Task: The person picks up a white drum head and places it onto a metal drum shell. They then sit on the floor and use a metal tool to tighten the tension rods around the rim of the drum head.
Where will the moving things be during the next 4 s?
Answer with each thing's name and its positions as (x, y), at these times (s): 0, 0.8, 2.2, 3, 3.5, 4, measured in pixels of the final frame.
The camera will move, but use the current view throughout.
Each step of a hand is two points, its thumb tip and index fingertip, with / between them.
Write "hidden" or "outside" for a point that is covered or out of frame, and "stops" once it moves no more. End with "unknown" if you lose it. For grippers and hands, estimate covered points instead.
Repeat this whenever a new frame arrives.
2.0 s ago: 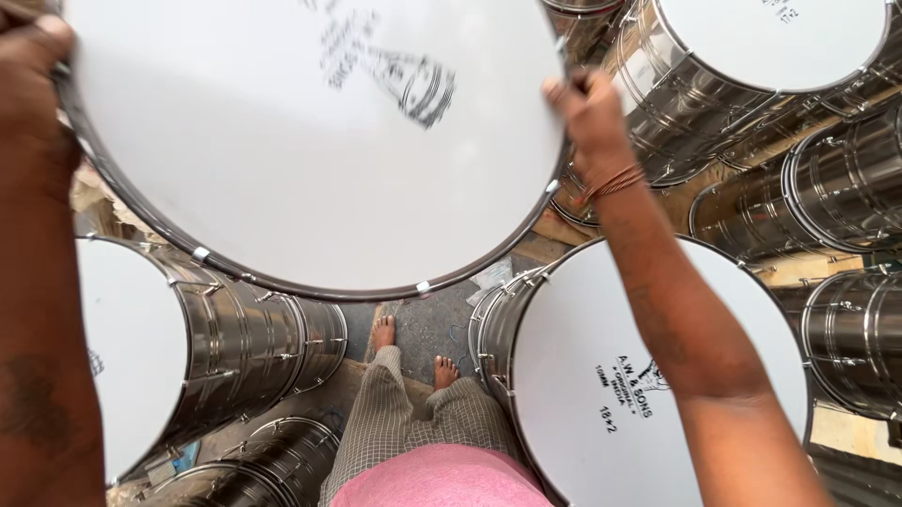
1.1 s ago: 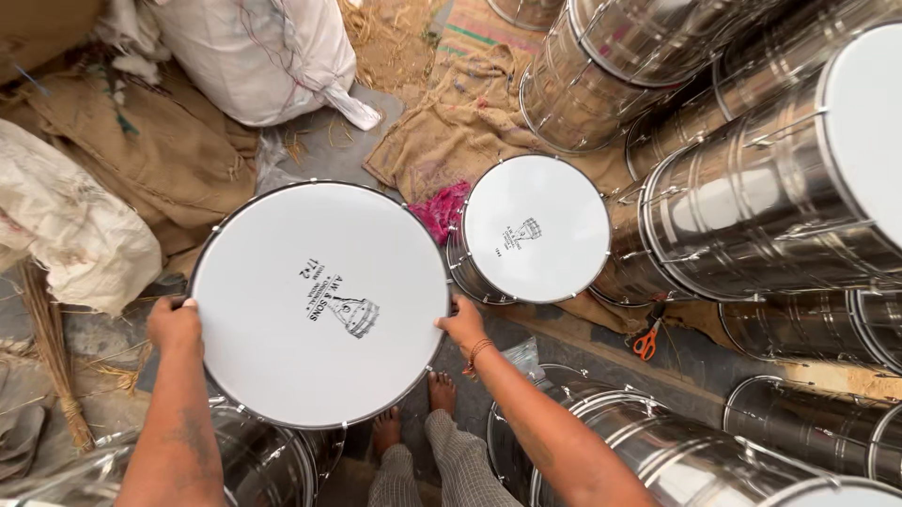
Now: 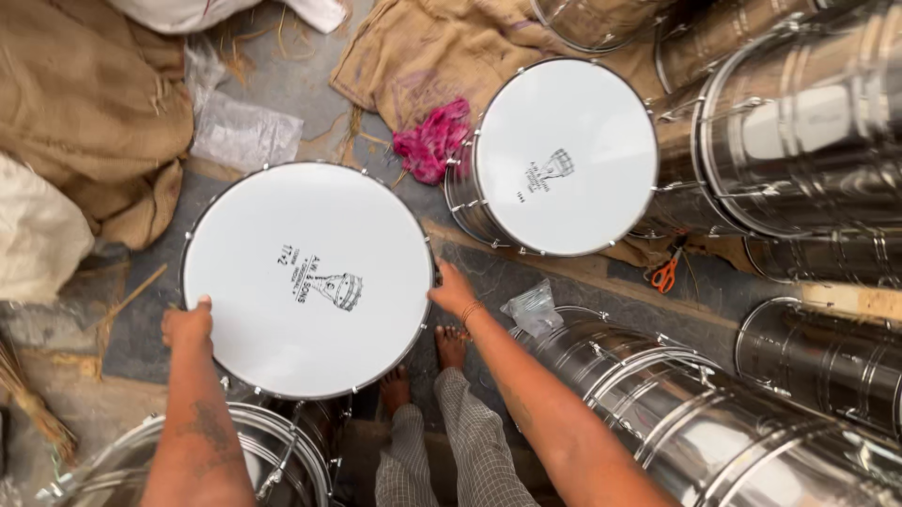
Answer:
steel drum with white head marked 17*2: (307, 282) (466, 280) stops
left hand: (209, 298)/(173, 311) outside outside outside outside outside
right hand: (427, 296)/(435, 262) outside outside outside outside outside

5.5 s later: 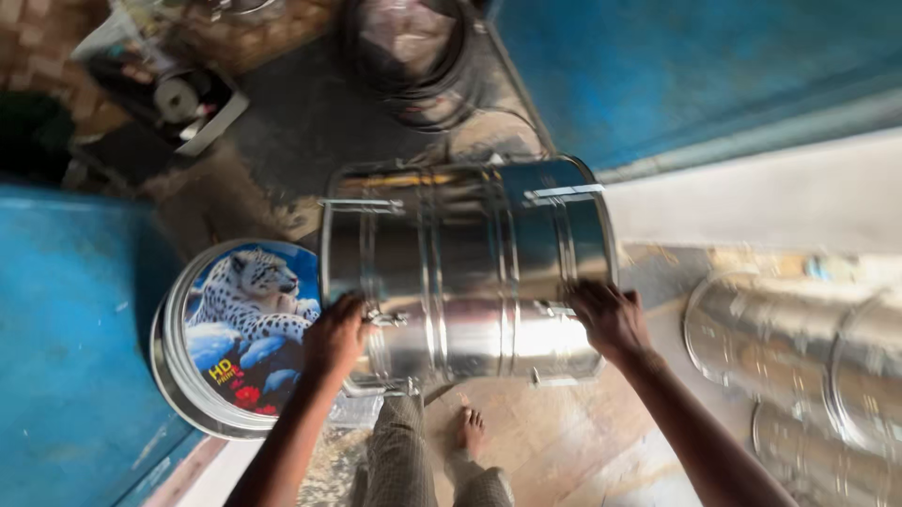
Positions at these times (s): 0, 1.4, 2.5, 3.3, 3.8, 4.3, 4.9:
steel drum with white head marked 18*2: (468, 275) outside outside outside outside outside outside
small dark metal tool: hidden (673, 484) (648, 496) outside hidden hidden hidden
left hand: (376, 326)/(369, 300) (698, 504)/(666, 482) outside/(648, 496) outside outside outside outside
right hand: (577, 309)/(571, 298) outside outside outside outside outside outside

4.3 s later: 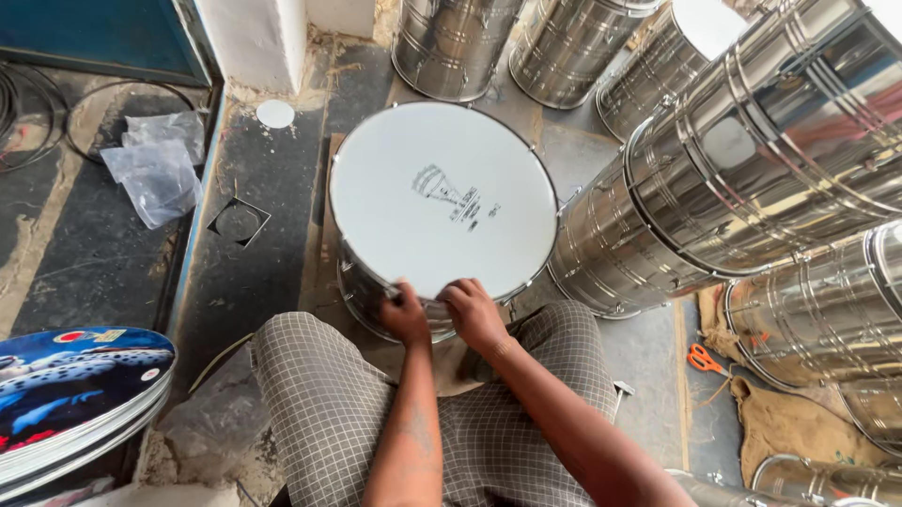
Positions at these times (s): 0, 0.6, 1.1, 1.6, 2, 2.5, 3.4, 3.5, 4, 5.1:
steel drum with white head marked 18*2: (441, 208) (437, 200) (432, 176) stops
silver open-ended wrench: hidden hidden hidden (446, 279) (449, 277) (432, 266) (470, 274) (470, 276) (464, 264) (466, 260)
left hand: (399, 277)/(402, 285) (407, 278)/(405, 280) (419, 264)/(406, 261) (431, 277)/(439, 264) (440, 275)/(440, 264) (428, 274)/(428, 259) (460, 275)/(459, 267) (458, 275)/(459, 265) (470, 273)/(456, 263) (468, 273)/(457, 262)
right hand: (448, 305)/(442, 296) (492, 280)/(507, 273) (461, 313)/(466, 304) (455, 301)/(468, 293) (462, 296)/(473, 284) (464, 286)/(477, 284) (467, 285)/(480, 267) (471, 286)/(486, 266) (446, 308)/(464, 295) (447, 299)/(460, 289)

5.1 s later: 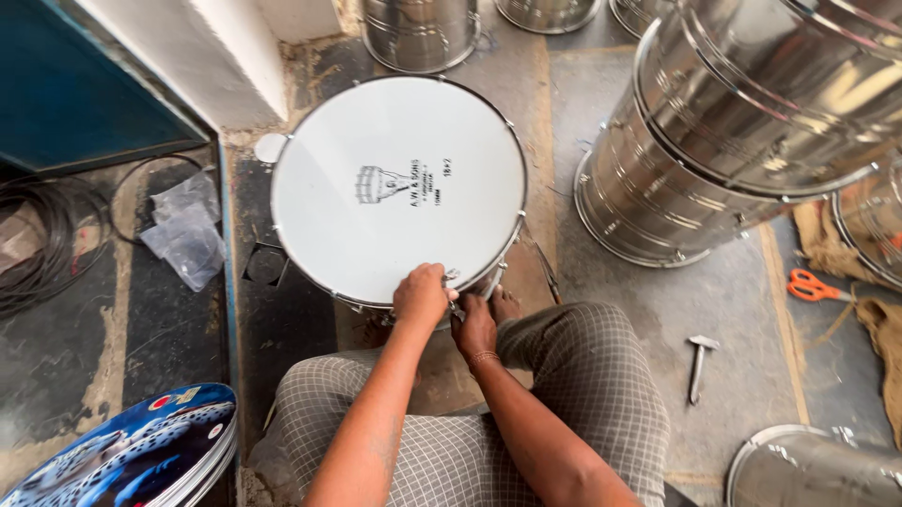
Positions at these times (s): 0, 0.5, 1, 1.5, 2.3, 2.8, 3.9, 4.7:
silver open-ended wrench: (450, 277) (452, 276) (453, 279) (452, 276) (418, 349) (470, 358) (459, 326) (467, 323)
left hand: (455, 291)/(441, 282) (455, 292)/(440, 283) (456, 294)/(441, 284) (455, 292)/(441, 284) (403, 311)/(433, 294) (456, 373)/(463, 313) (456, 297)/(439, 290) (457, 299)/(440, 290)
right hand: (452, 315)/(463, 301) (450, 312)/(461, 304) (450, 315)/(461, 306) (451, 313)/(461, 304) (447, 326)/(453, 327) (468, 317)/(463, 304) (449, 322)/(448, 319) (437, 323)/(435, 320)

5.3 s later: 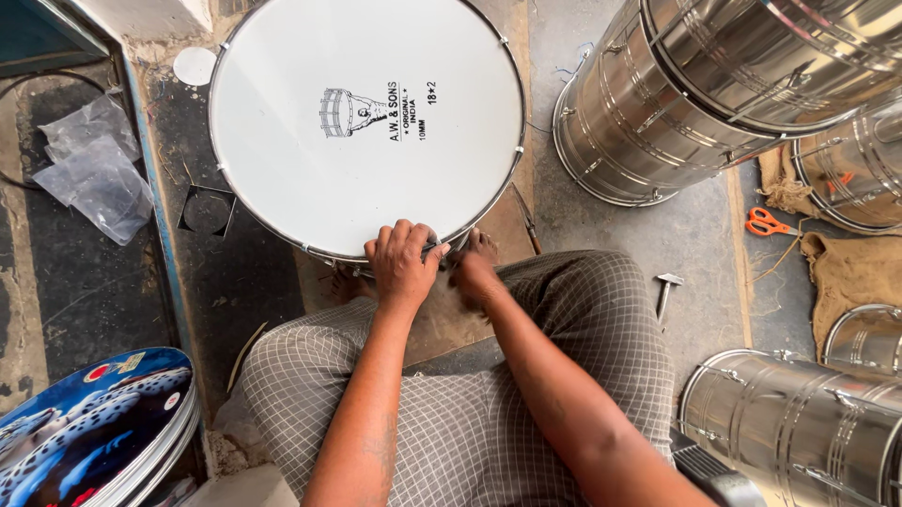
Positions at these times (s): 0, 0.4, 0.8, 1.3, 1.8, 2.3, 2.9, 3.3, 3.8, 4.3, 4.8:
silver open-ended wrench: (454, 268) (449, 267) (443, 267) (452, 278) (438, 283) (441, 269) hidden hidden hidden hidden hidden
small dark metal tool: (430, 241) (428, 234) (431, 237) (431, 240) (431, 237) (428, 239) (426, 241) (419, 246) (401, 241) (423, 238) (429, 245)
left hand: (447, 248)/(429, 240) (446, 245)/(428, 237) (446, 245)/(428, 236) (448, 249)/(429, 239) (448, 250)/(429, 240) (445, 247)/(427, 239) (441, 247)/(423, 238) (435, 253)/(417, 244) (422, 248)/(409, 245) (440, 244)/(421, 238) (446, 247)/(430, 241)
right hand: (449, 269)/(445, 267) (448, 285)/(450, 264) (422, 270)/(420, 265) (454, 281)/(464, 266) (426, 292)/(426, 289) (435, 265)/(433, 266) (421, 278)/(418, 273) (420, 276)/(424, 277) (475, 258)/(474, 256) (424, 305)/(425, 299) (425, 279)/(424, 275)

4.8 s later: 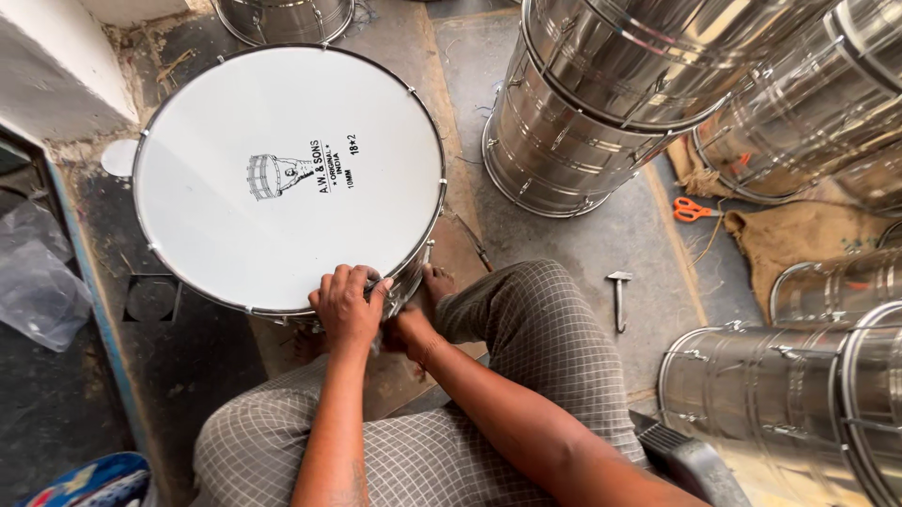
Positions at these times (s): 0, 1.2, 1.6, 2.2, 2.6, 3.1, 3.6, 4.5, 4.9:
silver open-ended wrench: hidden (399, 322) (407, 302) (418, 278) (404, 342) (423, 360) (404, 347) (394, 317) (411, 297)
right hand: (381, 320)/(380, 316) (400, 335)/(404, 326) (374, 313)/(369, 310) (427, 286)/(427, 282) (398, 331)/(392, 323) (409, 347)/(406, 341) (399, 327)/(401, 318) (375, 323)/(376, 315) (422, 301)/(430, 272)

